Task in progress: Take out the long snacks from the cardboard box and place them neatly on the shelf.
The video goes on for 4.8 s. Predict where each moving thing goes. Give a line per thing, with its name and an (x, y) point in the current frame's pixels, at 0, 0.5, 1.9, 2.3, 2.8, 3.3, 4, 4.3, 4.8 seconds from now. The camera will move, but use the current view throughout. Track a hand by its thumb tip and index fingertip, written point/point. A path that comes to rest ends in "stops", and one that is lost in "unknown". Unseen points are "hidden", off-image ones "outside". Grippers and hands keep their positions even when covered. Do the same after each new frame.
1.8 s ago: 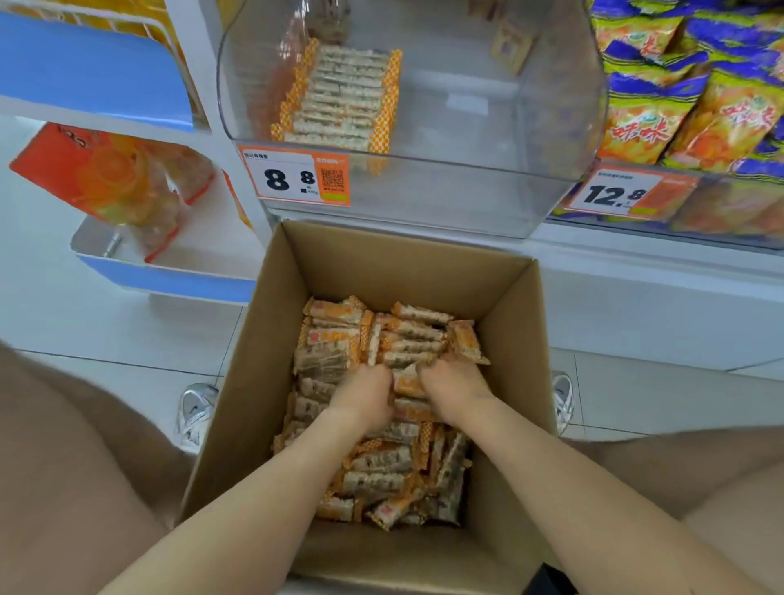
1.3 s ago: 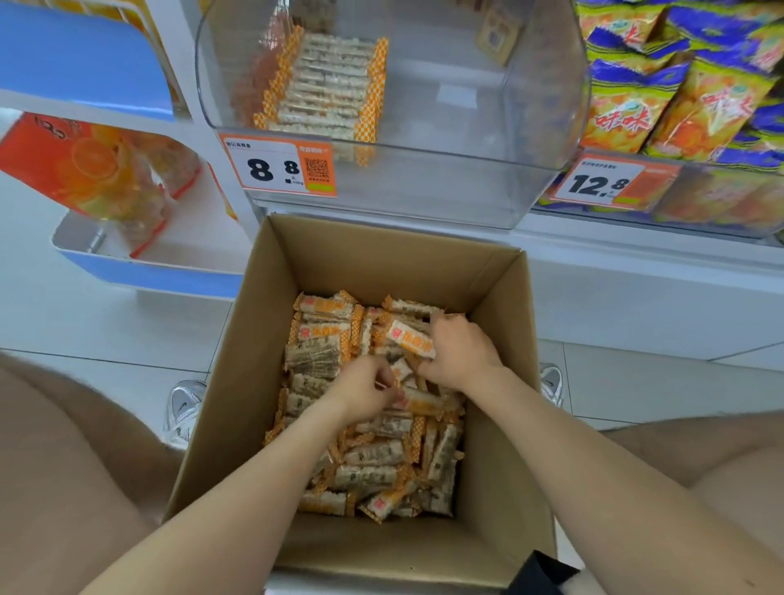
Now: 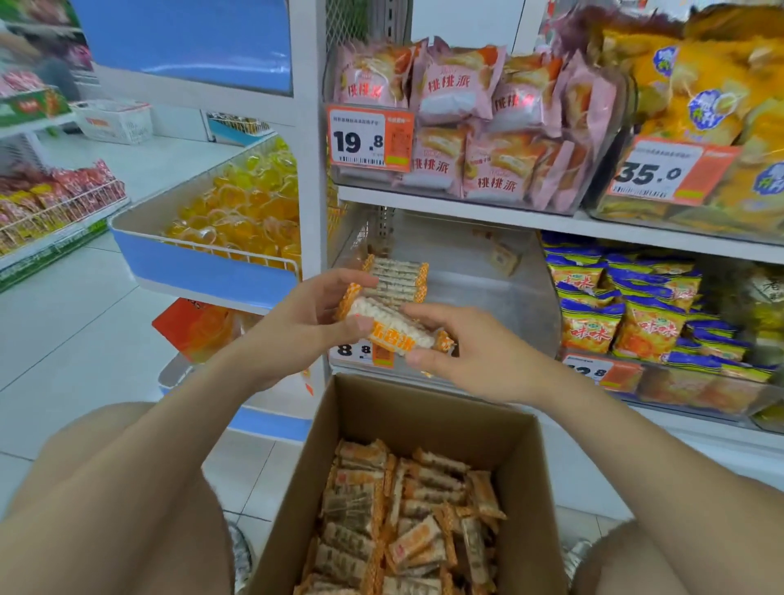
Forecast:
second bunch of orange-and-white snack bars: hidden hidden hidden hidden hidden (448, 441) (444, 389) (443, 384) (424, 343)
left hand: (375, 321)/(379, 287) (331, 317)/(335, 287) (375, 469)/(399, 458) (374, 520)/(409, 502) (378, 520)/(402, 520) (393, 433)/(390, 427) (412, 410)/(410, 376) (410, 409)/(418, 353) (391, 336)/(385, 296)
right hand: (408, 354)/(404, 307) (407, 337)/(404, 317) (492, 463)/(492, 468) (484, 504)/(473, 482) (472, 491)/(466, 470) (456, 441)/(465, 436) (481, 404)/(475, 403) (470, 393)/(463, 393) (447, 352)/(435, 335)

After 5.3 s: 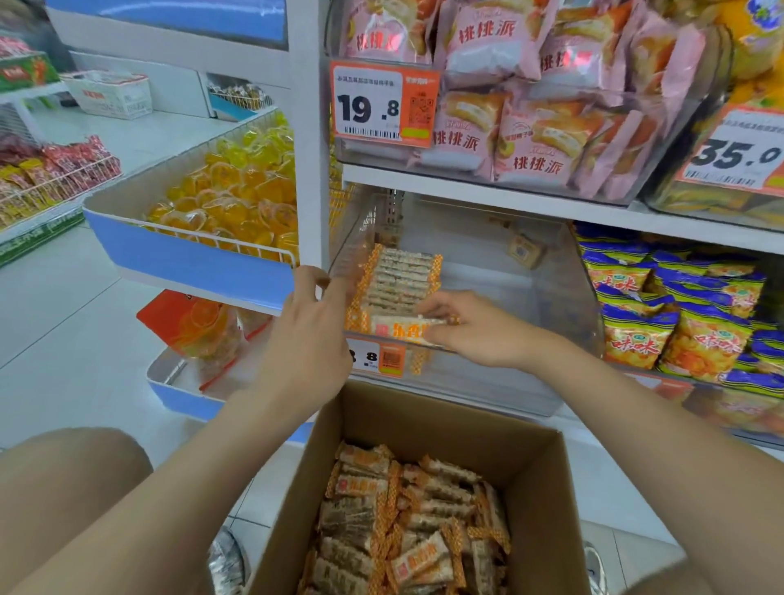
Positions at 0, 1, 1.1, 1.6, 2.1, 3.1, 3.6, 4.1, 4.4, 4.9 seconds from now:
left hand: (325, 336)/(343, 297) (342, 346)/(375, 327) (341, 344)/(378, 323) (349, 348)/(370, 341) (360, 345)/(369, 321) (343, 328)/(325, 261) (344, 332)/(322, 261) (373, 311)/(383, 274) (412, 330)/(412, 305) (407, 335)/(399, 320)
right hand: (424, 331)/(412, 312) (412, 343)/(419, 342) (406, 356)/(405, 352) (397, 350)/(421, 334) (407, 324)/(413, 320) (388, 323)/(421, 300) (413, 329)/(409, 330) (437, 294)/(447, 314) (424, 292)/(409, 291) (444, 292)/(433, 307)

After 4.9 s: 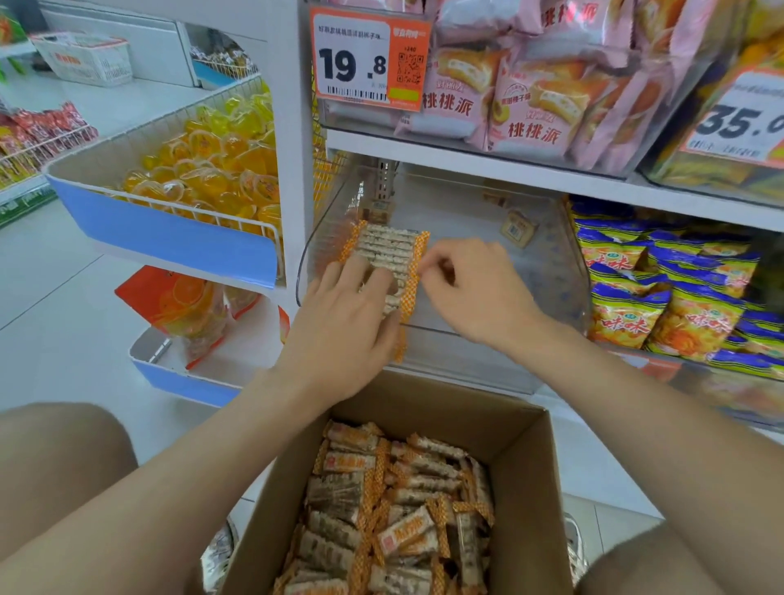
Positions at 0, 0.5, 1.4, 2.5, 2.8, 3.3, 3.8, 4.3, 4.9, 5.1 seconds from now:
third bunch of orange-and-white snack bars: hidden hidden hidden (409, 441) (415, 404) (452, 328) (466, 265) (451, 257) stops
left hand: (393, 311)/(385, 297) (364, 484)/(364, 477) (338, 499)/(356, 473) (404, 434)/(412, 426) (435, 421)/(435, 395) (434, 314)/(442, 313) (410, 283)/(409, 271) (412, 292)/(402, 260) (411, 294)/(405, 265) (407, 284)/(404, 265)
right hand: (432, 268)/(421, 283) (463, 496)/(462, 513) (441, 503)/(427, 466) (414, 482)/(428, 443) (405, 465)/(423, 403) (490, 340)/(456, 321) (482, 282)/(488, 259) (484, 263)/(471, 240) (476, 255)/(480, 238) (474, 249)/(478, 239)

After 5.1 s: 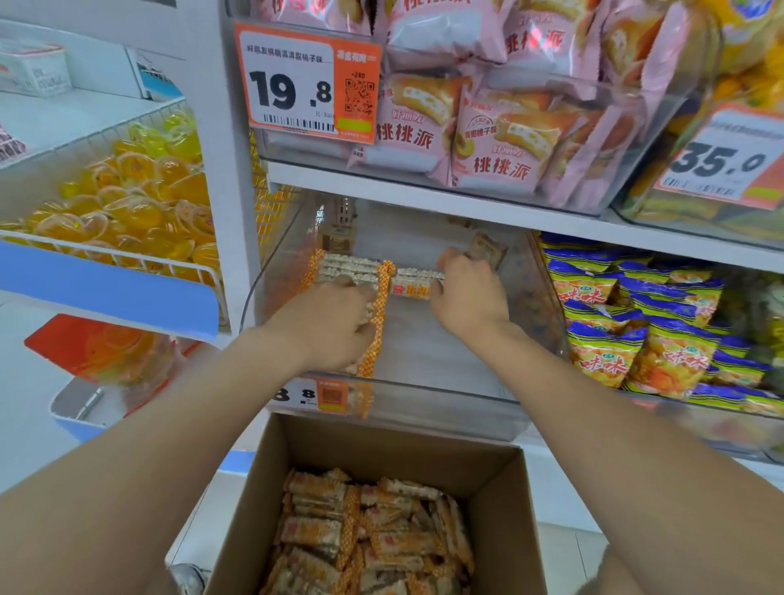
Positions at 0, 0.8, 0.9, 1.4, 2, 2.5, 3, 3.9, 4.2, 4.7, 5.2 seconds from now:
fourth bunch of orange-and-white snack bars: hidden hidden hidden hidden (400, 491) (388, 513) (405, 456) (409, 296) (413, 297) (421, 302) (421, 302)
left hand: (371, 326)/(368, 303) (321, 517)/(336, 486) (319, 514)/(327, 481) (301, 528)/(324, 488) (351, 544)/(359, 519) (380, 562)/(384, 477) (405, 501)/(385, 417) (394, 360)/(383, 340) (395, 353)/(375, 344) (380, 452)/(360, 452) outside/(331, 561)
right hand: (443, 281)/(446, 270) (421, 533)/(416, 533) (423, 534)/(418, 524) (420, 577)/(396, 518) (394, 506)/(398, 481) (393, 504)/(374, 489) (418, 444)/(389, 443) (432, 304)/(421, 283) (427, 310)/(449, 274) (430, 510)/(430, 517) (415, 584)/(412, 586)

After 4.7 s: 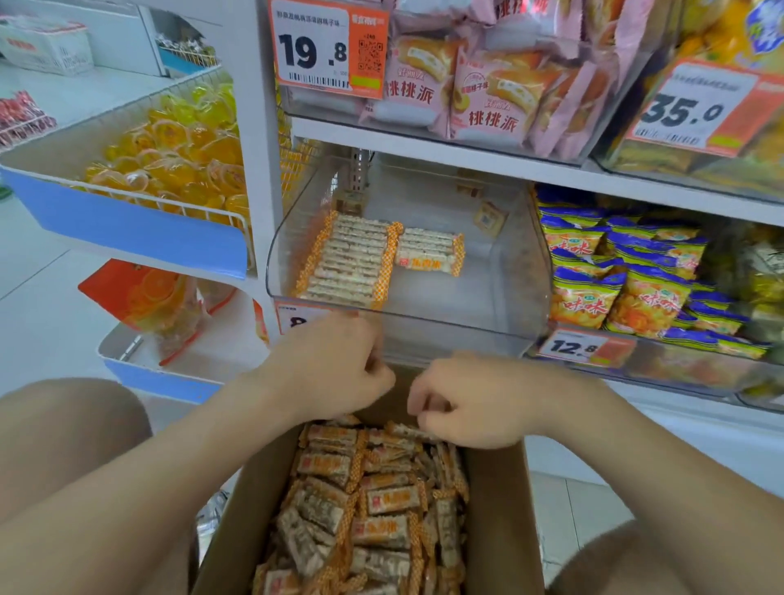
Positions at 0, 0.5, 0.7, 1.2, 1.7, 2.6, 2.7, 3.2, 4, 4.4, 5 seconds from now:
fifth bunch of orange-and-white snack bars: hidden hidden hidden hidden hidden (380, 410) (382, 407) (414, 386) (411, 307) (435, 253) (423, 272)
left hand: (384, 365)/(368, 364) (314, 521)/(342, 481) (303, 518)/(334, 486) (328, 530)/(332, 499) (321, 559)/(324, 510) (366, 448)/(365, 379) (370, 428)/(366, 373) (389, 383)/(389, 344) (417, 324)/(416, 274) (403, 262)/(392, 215) (400, 287)/(391, 258)
right hand: (424, 411)/(425, 421) (414, 497)/(411, 501) (406, 519)/(389, 480) (406, 534)/(386, 494) (399, 540)/(395, 504) (417, 436)/(401, 403) (428, 439)/(405, 407) (439, 364)/(422, 343) (417, 341)/(420, 265) (442, 278)/(455, 217) (432, 285)/(430, 250)

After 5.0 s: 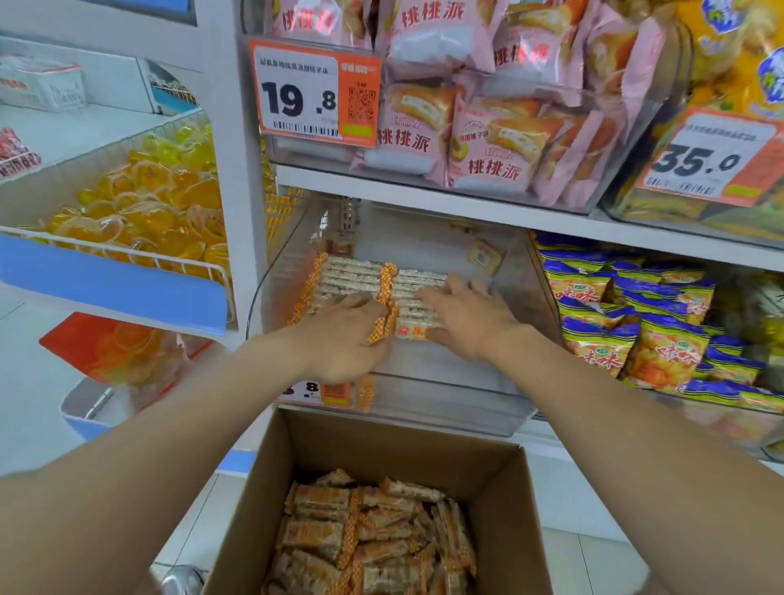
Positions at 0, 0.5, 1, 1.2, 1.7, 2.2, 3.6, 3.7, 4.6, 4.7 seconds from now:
sixth bunch of orange-and-white snack bars: hidden hidden hidden hidden hidden hidden (378, 496) (377, 496) (453, 325) (437, 333)
left hand: (395, 342)/(385, 307) (403, 338)/(387, 304) (395, 330)/(381, 298) (392, 326)/(389, 312) outside outside (348, 494)/(360, 449) (349, 482)/(363, 440) (364, 348)/(363, 346) (372, 343)/(362, 350)
right hand: (428, 332)/(425, 294) (431, 331)/(449, 294) (440, 340)/(460, 304) (436, 320)/(433, 297) outside outside (386, 531)/(396, 494) (376, 537)/(392, 495) (482, 345)/(478, 303) (464, 346)/(458, 313)

